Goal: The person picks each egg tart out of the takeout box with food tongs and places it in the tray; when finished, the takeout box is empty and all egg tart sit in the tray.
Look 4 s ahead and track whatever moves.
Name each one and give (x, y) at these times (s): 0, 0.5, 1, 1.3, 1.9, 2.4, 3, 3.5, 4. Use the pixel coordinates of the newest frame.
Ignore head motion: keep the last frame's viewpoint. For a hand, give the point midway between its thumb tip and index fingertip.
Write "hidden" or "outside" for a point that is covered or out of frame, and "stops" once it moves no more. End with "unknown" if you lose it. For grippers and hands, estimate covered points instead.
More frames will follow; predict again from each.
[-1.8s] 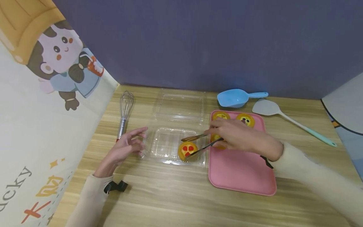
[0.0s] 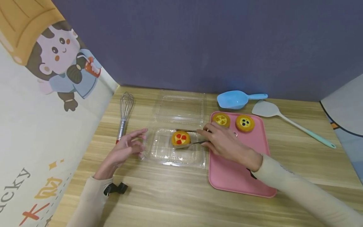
metal food tongs: (202, 137) (202, 137) (207, 137) (220, 135) (264, 142) (274, 152) (273, 154) stops
egg tart with red strawberry topping: (181, 139) (180, 139) (184, 136) (196, 131) (237, 133) (250, 143) (249, 145) stops
right hand: (201, 138) (201, 139) (209, 140) (224, 137) (267, 145) (280, 156) (279, 159) (279, 160) (282, 160)

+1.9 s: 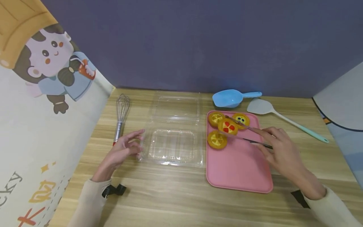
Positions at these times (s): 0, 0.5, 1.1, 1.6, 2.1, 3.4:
metal food tongs: (254, 136) (264, 145) (263, 147) (264, 148) (266, 147) (299, 149)
egg tart with red strawberry topping: (228, 128) (241, 137) (241, 140) stops
right hand: (256, 138) (270, 149) (270, 151) (270, 153) (272, 152) (307, 151)

